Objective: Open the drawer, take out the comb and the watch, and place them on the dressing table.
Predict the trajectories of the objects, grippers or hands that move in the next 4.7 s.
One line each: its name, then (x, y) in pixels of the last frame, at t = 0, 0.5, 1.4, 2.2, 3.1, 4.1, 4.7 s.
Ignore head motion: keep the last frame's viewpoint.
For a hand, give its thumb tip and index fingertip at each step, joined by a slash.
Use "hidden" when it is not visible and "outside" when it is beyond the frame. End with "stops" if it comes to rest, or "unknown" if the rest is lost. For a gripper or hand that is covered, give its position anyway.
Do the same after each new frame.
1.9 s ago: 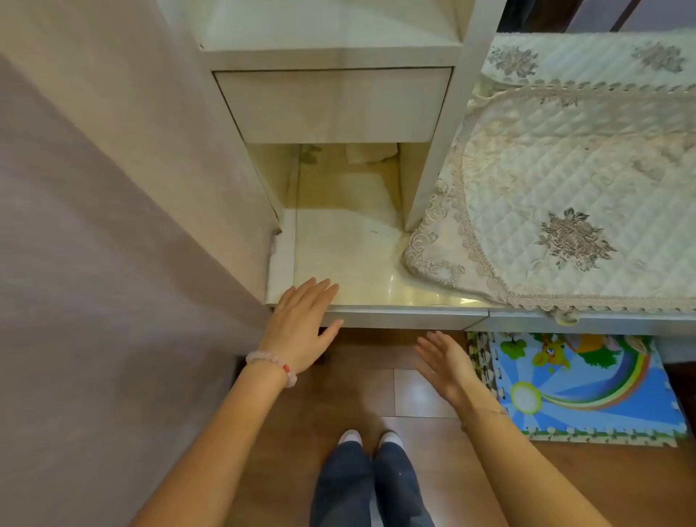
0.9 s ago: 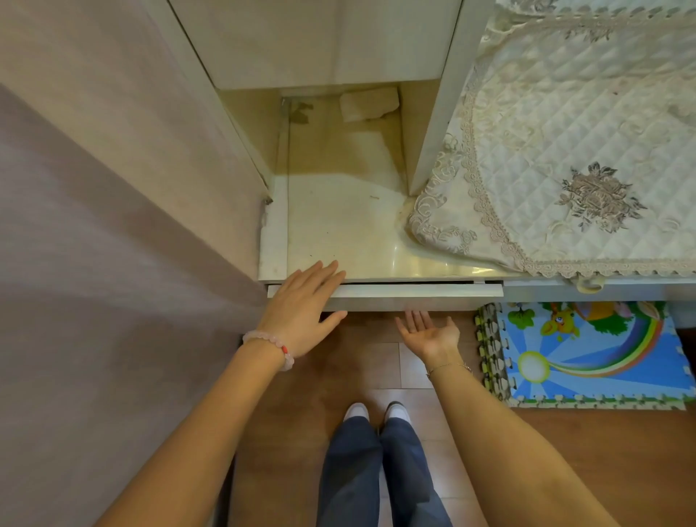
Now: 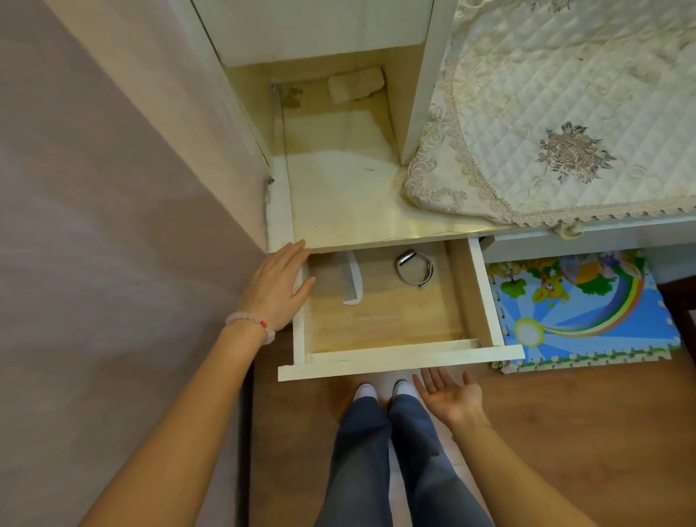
small cream wooden drawer: (394, 313) (397, 332) stops
white comb: (351, 277) (351, 277) (351, 277) (351, 277) (351, 277) (355, 307) (372, 285)
watch with gray band: (413, 267) (413, 267) (413, 267) (413, 267) (413, 267) (415, 299) (444, 299)
left hand: (313, 275)/(309, 245) (312, 279)/(307, 245) (321, 358)/(316, 319) (348, 379)/(339, 344) (359, 321)/(341, 306) (360, 316)/(352, 312) (367, 299)/(366, 286)
right hand: (459, 369)/(431, 363) (466, 407)/(435, 398) (495, 422)/(482, 416) (448, 360)/(457, 317) (427, 308)/(430, 294) (427, 298)/(427, 293) (457, 300)/(458, 288)

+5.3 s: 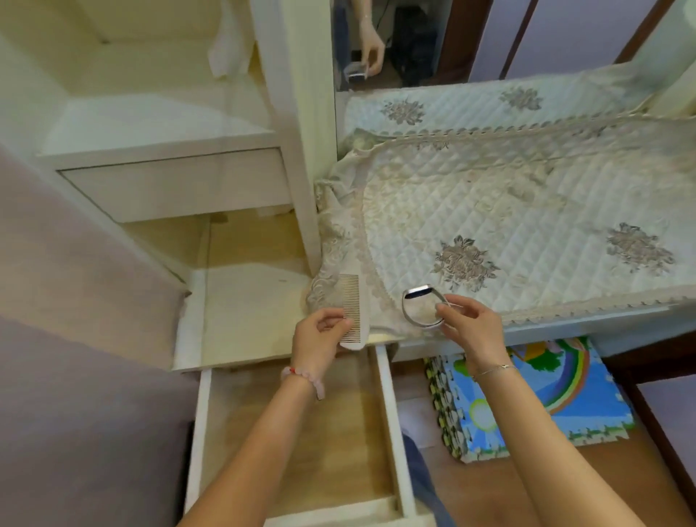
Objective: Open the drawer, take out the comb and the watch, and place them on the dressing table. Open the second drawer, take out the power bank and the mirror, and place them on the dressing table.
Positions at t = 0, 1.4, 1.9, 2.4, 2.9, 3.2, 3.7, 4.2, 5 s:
wide cream wooden drawer: (522, 334) (522, 334) (522, 334) (522, 334) (522, 334) (522, 334) (518, 333) (519, 334) (537, 382)
white comb: (352, 311) (385, 271) stops
watch with gray band: (424, 306) (434, 266) stops
left hand: (352, 321)/(349, 314) (399, 277)/(380, 255) (446, 324)/(420, 283) (523, 338)/(489, 296) (571, 329)/(533, 304) (543, 329)/(509, 305) (509, 327)/(482, 307) (498, 337)/(477, 311) (485, 347)/(473, 312)
right hand: (437, 304)/(440, 297) (485, 258)/(496, 223) (561, 313)/(580, 269) (643, 332)/(659, 290) (663, 330)/(664, 298) (593, 348)/(582, 339) (553, 341)/(522, 342) (554, 350)/(521, 349) (604, 453)/(564, 447)

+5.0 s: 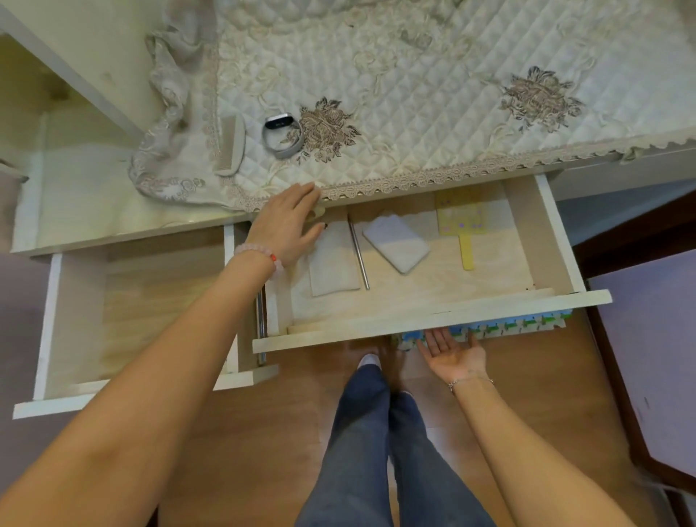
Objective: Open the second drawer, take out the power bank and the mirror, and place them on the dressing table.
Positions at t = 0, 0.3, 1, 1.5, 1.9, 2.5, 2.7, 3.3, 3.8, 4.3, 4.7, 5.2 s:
wide cream wooden drawer: (419, 266) (424, 285) (419, 297) stops
white power bank: (396, 242) (396, 242) (396, 242) (396, 242) (396, 242) (396, 242) (396, 242) (412, 274) (412, 277) stops
yellow hand mirror: (461, 218) (461, 218) (461, 218) (461, 218) (461, 218) (461, 218) (461, 218) (461, 218) (502, 229) (497, 231) (492, 237) (504, 239)
left hand: (322, 221)/(317, 184) (326, 225)/(315, 189) (340, 267)/(332, 233) (356, 310)/(339, 273) (372, 375)/(350, 330) (393, 338)/(371, 296) (389, 291)/(371, 260) (411, 285)/(369, 269) (429, 282)/(370, 274) (426, 284)/(373, 280) (412, 291)/(381, 281) (401, 282)/(389, 271)
right hand: (466, 329)/(437, 326) (472, 360)/(444, 360) (469, 388)/(449, 387) (486, 338)/(497, 294) (517, 358)/(537, 301) (509, 306)/(523, 258) (488, 274)/(500, 238) (468, 279)/(504, 264) (476, 286)/(488, 286) (485, 280)/(490, 278) (477, 279)/(486, 276) (493, 278)/(490, 275)

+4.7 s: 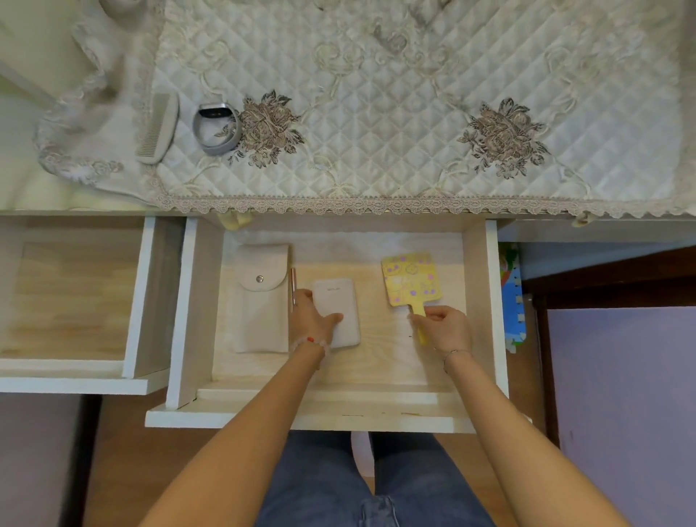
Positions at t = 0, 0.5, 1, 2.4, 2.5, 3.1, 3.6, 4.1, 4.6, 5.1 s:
white power bank: (335, 312) (330, 311) (304, 220) (301, 134) stops
yellow hand mirror: (412, 287) (409, 290) (423, 196) (388, 117) stops
slim silver pen: (294, 293) (294, 293) (294, 293) (294, 293) (294, 293) (294, 293) (294, 293) (294, 293) (299, 310) (316, 302)
left hand: (341, 314)/(313, 298) (322, 310)/(313, 295) (289, 221)/(280, 202) (280, 136)/(278, 117) (278, 139)/(277, 118) (241, 199)/(235, 168) (209, 314)/(198, 283) (258, 324)/(239, 295) (266, 315)/(238, 302) (260, 317)/(252, 310)
right hand: (410, 313)/(422, 310) (414, 323)/(416, 316) (425, 241)/(428, 234) (387, 165)/(399, 147) (388, 166)/(402, 147) (384, 200)/(400, 160) (331, 281)/(337, 246) (303, 315)/(314, 295) (300, 306)/(306, 303) (316, 306)/(316, 303)

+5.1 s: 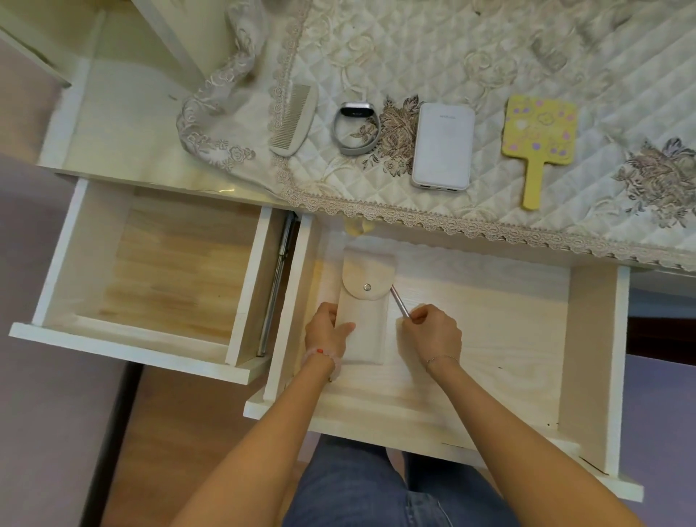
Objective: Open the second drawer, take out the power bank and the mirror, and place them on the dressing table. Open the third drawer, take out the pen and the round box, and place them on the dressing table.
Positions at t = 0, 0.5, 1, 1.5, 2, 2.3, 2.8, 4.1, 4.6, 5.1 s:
cream snap pouch: (364, 306) (375, 308) (465, 308) (578, 330) outside outside (674, 192) (649, 163) stops
slim silver pen: (409, 316) (462, 334) (566, 353) outside outside outside outside outside stops
left hand: (351, 322)/(341, 312) (362, 322)/(353, 310) (444, 325)/(439, 310) (551, 346)/(547, 329) outside/(677, 376) outside/(685, 349) (656, 207)/(640, 195) (668, 189)/(654, 155) outside outside
right hand: (408, 321)/(407, 317) (463, 338)/(457, 324) (562, 350)/(564, 332) outside outside outside outside outside outside outside

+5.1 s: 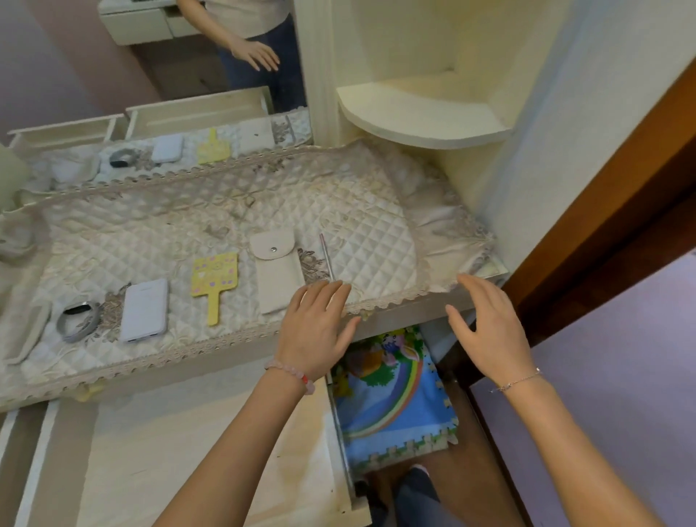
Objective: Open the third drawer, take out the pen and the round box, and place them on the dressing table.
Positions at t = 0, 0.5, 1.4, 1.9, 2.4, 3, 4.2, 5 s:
small cream wooden drawer: (408, 313) (408, 313) (419, 316) (423, 341) (440, 367) (449, 388) (441, 385) (441, 385)
round white box: hidden hidden hidden hidden (461, 328) (461, 328) (476, 362) (470, 368)
left hand: (356, 315)/(344, 293) (398, 300)/(388, 270) (378, 306)/(371, 287) (374, 324)/(366, 302) (372, 330)/(370, 294) (373, 333)/(370, 297) (415, 384)/(401, 370) (417, 393)/(413, 388)
right hand: (448, 305)/(457, 274) (451, 327)/(458, 308) (431, 318)/(409, 320) (448, 362)/(427, 365) (474, 418)/(454, 415) (493, 457)/(471, 453) (471, 364)/(478, 337) (460, 380)/(469, 348)

